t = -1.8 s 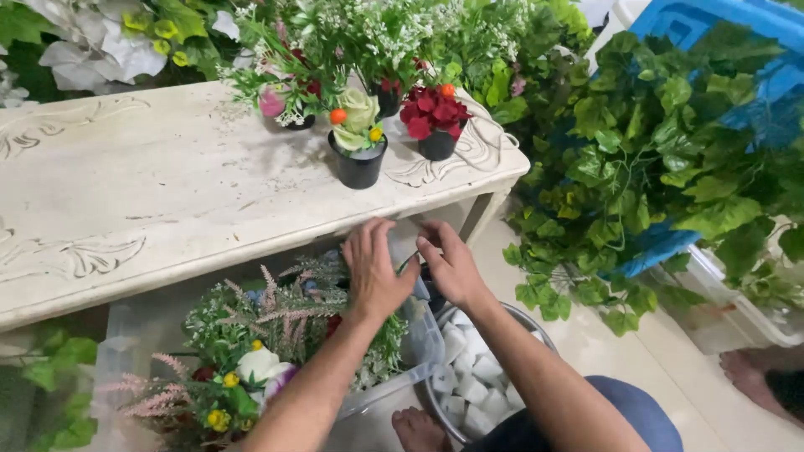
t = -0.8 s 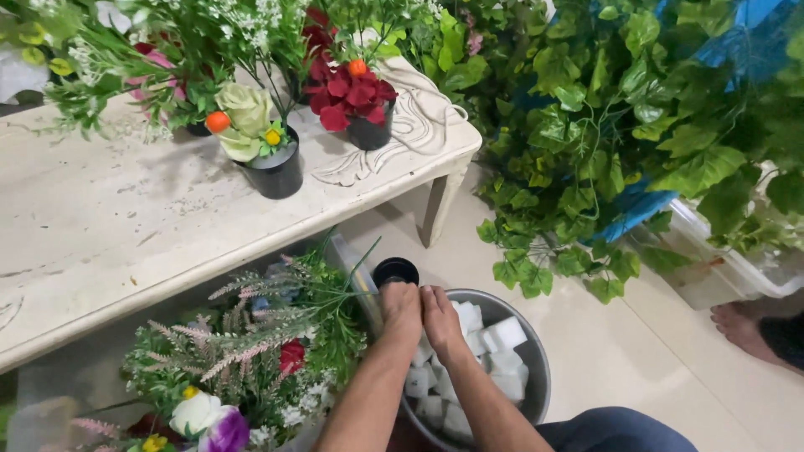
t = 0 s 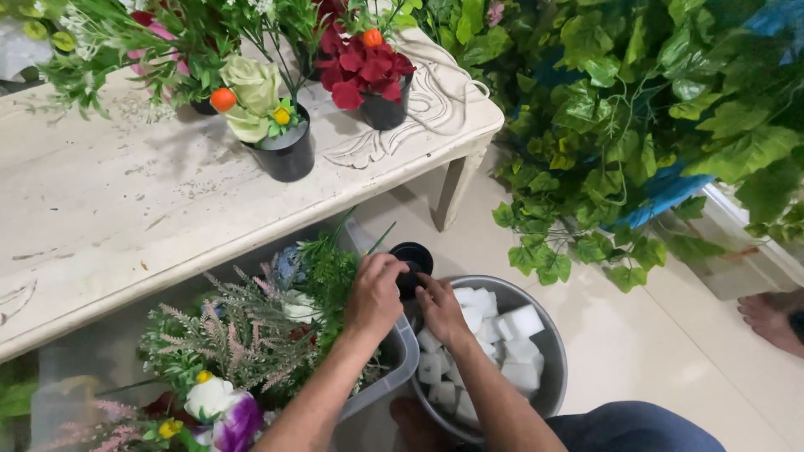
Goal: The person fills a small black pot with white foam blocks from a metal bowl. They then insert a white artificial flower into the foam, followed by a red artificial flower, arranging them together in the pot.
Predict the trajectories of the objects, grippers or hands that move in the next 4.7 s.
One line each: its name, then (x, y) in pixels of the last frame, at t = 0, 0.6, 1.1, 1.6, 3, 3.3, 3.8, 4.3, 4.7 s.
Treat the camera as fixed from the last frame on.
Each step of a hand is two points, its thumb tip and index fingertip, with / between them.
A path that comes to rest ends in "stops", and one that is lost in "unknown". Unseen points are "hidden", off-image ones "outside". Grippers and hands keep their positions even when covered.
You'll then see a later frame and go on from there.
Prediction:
small black plastic pot: (407, 284) hidden hidden (430, 250) (433, 310) (420, 298) (423, 296) (419, 289) (424, 293)
white foam block: hidden hidden hidden hidden (481, 308) (504, 265) (420, 298) (415, 293) (421, 298)
left hand: (390, 281)/(405, 272) (424, 293)/(432, 269) (425, 278)/(429, 285) (450, 266)/(442, 261) (459, 349)/(430, 291) (446, 330)/(403, 257) (433, 331)/(409, 264) (451, 330)/(411, 261) (455, 335)/(414, 265)
right hand: (421, 286)/(421, 275) (416, 289)/(430, 267) (434, 303)/(432, 277) (451, 294)/(455, 284) (468, 323)/(487, 310) (486, 269)/(519, 239) (413, 314)/(432, 287) (502, 259)/(493, 258) (457, 372)/(465, 337)

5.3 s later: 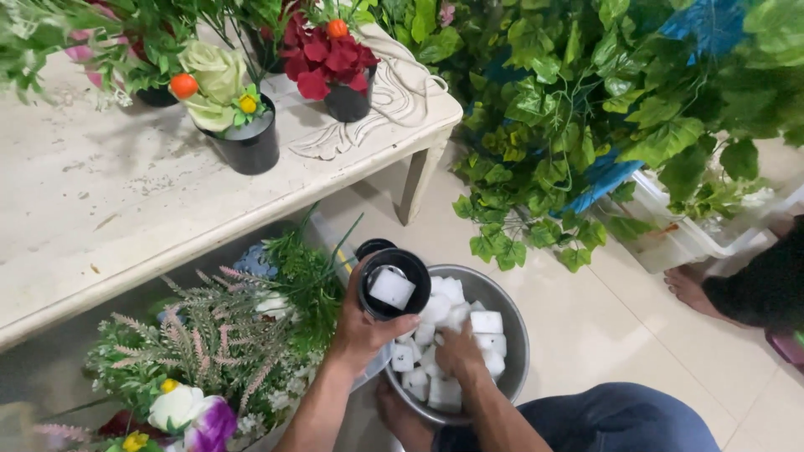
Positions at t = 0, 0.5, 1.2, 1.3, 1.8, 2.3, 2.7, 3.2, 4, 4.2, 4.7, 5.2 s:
small black plastic pot: (393, 285) (387, 282) (387, 283) (387, 283) (372, 278) (368, 284) (371, 287) (369, 283) (378, 304) (379, 305) stops
white foam block: (392, 289) (385, 287) (387, 287) (386, 288) (371, 282) (356, 281) (355, 283) (354, 285) (357, 297) (357, 301) (363, 304) (367, 306)
white foam block: hidden hidden hidden hidden (435, 255) (394, 274) (386, 284) (373, 280) (387, 301) (387, 298) stops
left hand: (413, 320)/(384, 257) (421, 320)/(377, 252) (417, 318)/(379, 259) (418, 318)/(378, 259) (408, 308)/(363, 245) (375, 280)/(356, 246) (362, 298)/(358, 251) (360, 300)/(356, 253) (366, 307)/(375, 269) (365, 305)/(376, 269) (369, 300)/(379, 267) (378, 303)/(381, 275)
right hand: (443, 344)/(439, 325) (450, 332)/(457, 326) (427, 340)/(435, 317) (429, 340)/(439, 319) (430, 267)/(451, 233) (384, 288)/(411, 268) (389, 293)/(399, 293) (380, 294)/(384, 295) (374, 327)/(375, 265) (379, 315)/(375, 260) (380, 298)/(381, 269) (381, 294)/(384, 276)

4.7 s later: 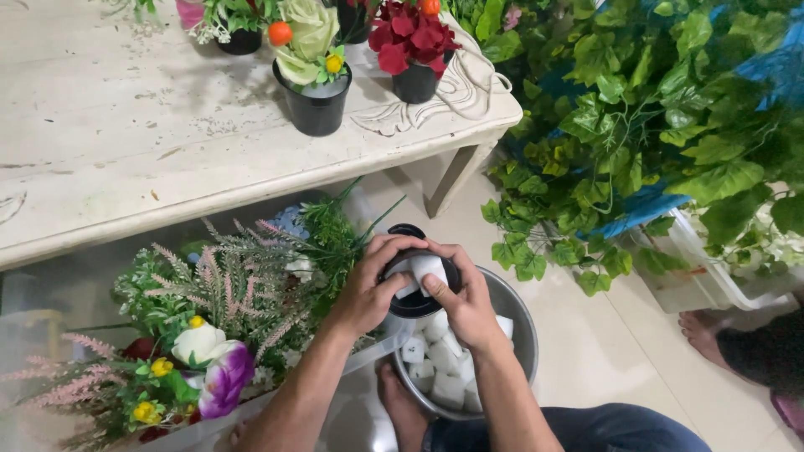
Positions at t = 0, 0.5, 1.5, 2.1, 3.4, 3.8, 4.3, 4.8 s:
left hand: (408, 275)/(423, 245) (415, 280)/(422, 253) (415, 293)/(405, 255) (420, 298)/(410, 269) (417, 291)/(412, 261) (417, 287)/(413, 252) (419, 290)/(414, 265) (410, 290)/(398, 263)
right hand: (420, 274)/(423, 248) (416, 272)/(422, 256) (422, 262)/(425, 242) (428, 254)/(422, 242) (427, 261)/(421, 239) (428, 260)/(423, 230) (434, 259)/(429, 235) (427, 256)/(421, 235)

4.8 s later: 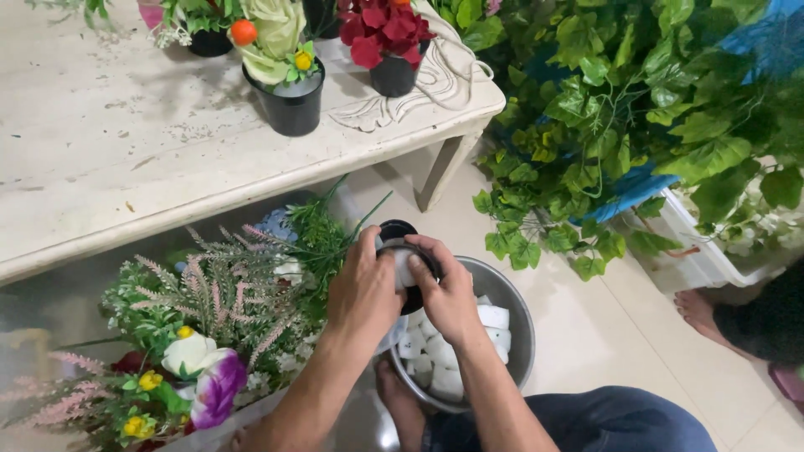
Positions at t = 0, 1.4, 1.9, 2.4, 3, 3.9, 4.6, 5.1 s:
white foam block: hidden (402, 259) (409, 268) (399, 267) (391, 260) (400, 273) stops
white foam block: (406, 266) (431, 259) (438, 269) (428, 270) (421, 261) (425, 275) stops
left hand: (401, 292)/(388, 265) (423, 261)/(398, 228) (433, 272)/(420, 232) (417, 256)/(409, 230) (405, 258)/(393, 238) (400, 252)/(402, 267) (395, 258)/(398, 269) (394, 259)/(399, 268)
right hand: (415, 257)/(409, 235) (436, 238)/(423, 226) (441, 251)/(435, 233) (431, 248)/(423, 241) (436, 321)/(448, 307) (397, 347)/(409, 328) (409, 320)/(420, 291) (455, 297)/(458, 297)

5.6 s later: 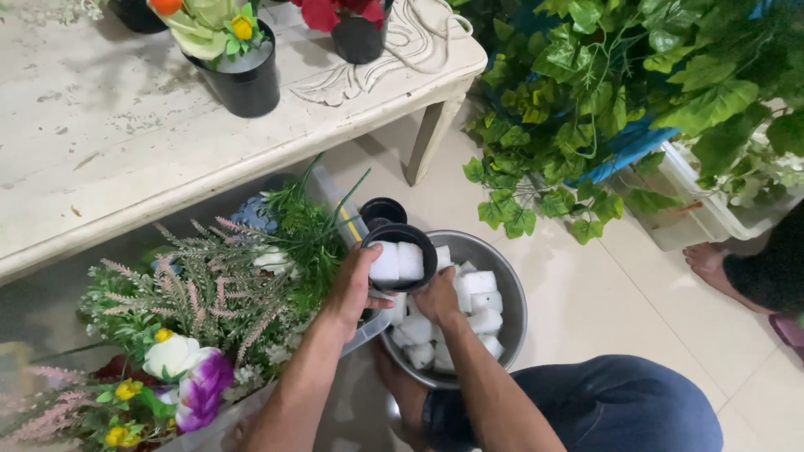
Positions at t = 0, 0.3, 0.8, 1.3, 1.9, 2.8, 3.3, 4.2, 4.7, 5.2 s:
small black plastic pot: (398, 259) (397, 258) (395, 258) (373, 247) (359, 231) (384, 249) (386, 251) (374, 247) (377, 257) (371, 255)
white foam block: (384, 262) (382, 262) (379, 261) (354, 241) (341, 231) (368, 249) (367, 250) (357, 248) (358, 252) (351, 253)
white foam block: (411, 261) (408, 262) (406, 261) (390, 239) (374, 225) (398, 245) (398, 245) (388, 243) (390, 252) (379, 262)
white foam block: hidden hidden (448, 252) (445, 198) (448, 278) hidden hidden hidden hidden hidden
thin white foam block: hidden hidden hidden hidden hidden hidden hidden (453, 252) (455, 201) (384, 244)
left hand: (377, 245)/(380, 248) (377, 245)/(378, 246) (373, 247)/(376, 242) (350, 236)/(363, 189) (335, 224)/(336, 189) (365, 239)/(364, 213) (365, 243)/(364, 214) (357, 241)/(353, 212) (355, 247)/(359, 206) (353, 253)/(356, 203)
right hand: (409, 285)/(421, 270) (419, 289)/(423, 276) (454, 261)/(451, 241) (455, 220)/(443, 169) (442, 268)/(435, 263) (414, 292)/(412, 264) (410, 295)/(409, 267) (449, 245)/(456, 237) (439, 208)/(470, 171) (393, 236)/(368, 228)

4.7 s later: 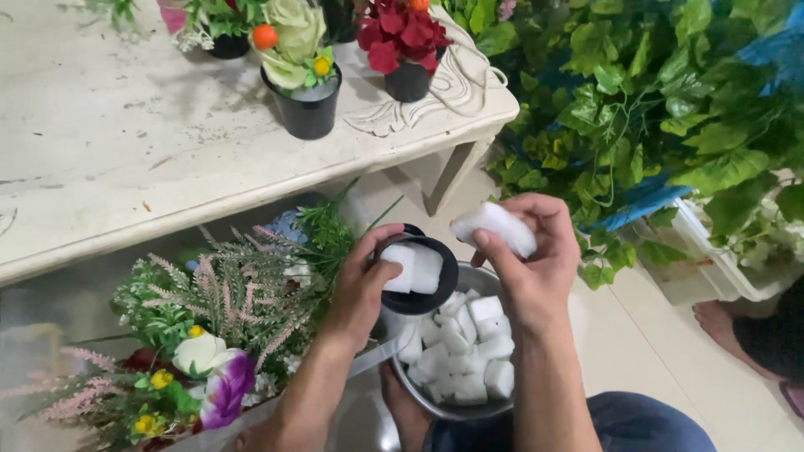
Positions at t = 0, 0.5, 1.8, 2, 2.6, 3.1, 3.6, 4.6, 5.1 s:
small black plastic pot: (415, 274) (413, 270) (397, 268) (407, 272) (407, 279) (412, 278) (417, 290) (405, 257) (409, 268)
white foam block: (398, 267) (395, 267) (379, 267) (391, 279) (393, 284) (384, 285) (385, 293) (392, 260) (393, 281)
white foam block: (427, 270) (419, 278) (402, 278) (411, 285) (412, 289) (420, 287) (423, 297) (413, 248) (411, 266)
thin white foam block: (495, 229) (433, 259) (412, 259) (415, 260) (409, 262) (418, 264) (419, 272) (446, 241) (444, 260)
left hand: (398, 262)/(402, 225) (397, 266)/(402, 222) (391, 269)/(394, 217) (394, 260)/(402, 226) (391, 274)/(403, 233) (407, 293)/(402, 227) (414, 288)/(417, 239) (419, 268)/(375, 211) (401, 287)/(388, 216)
right hand: (480, 233)/(511, 203) (440, 254)/(421, 243) (412, 277)/(411, 245) (422, 276)/(410, 244) (413, 265)/(405, 254) (450, 271)/(425, 210) (446, 277)/(414, 236) (444, 255)/(461, 248) (435, 268)/(447, 268)

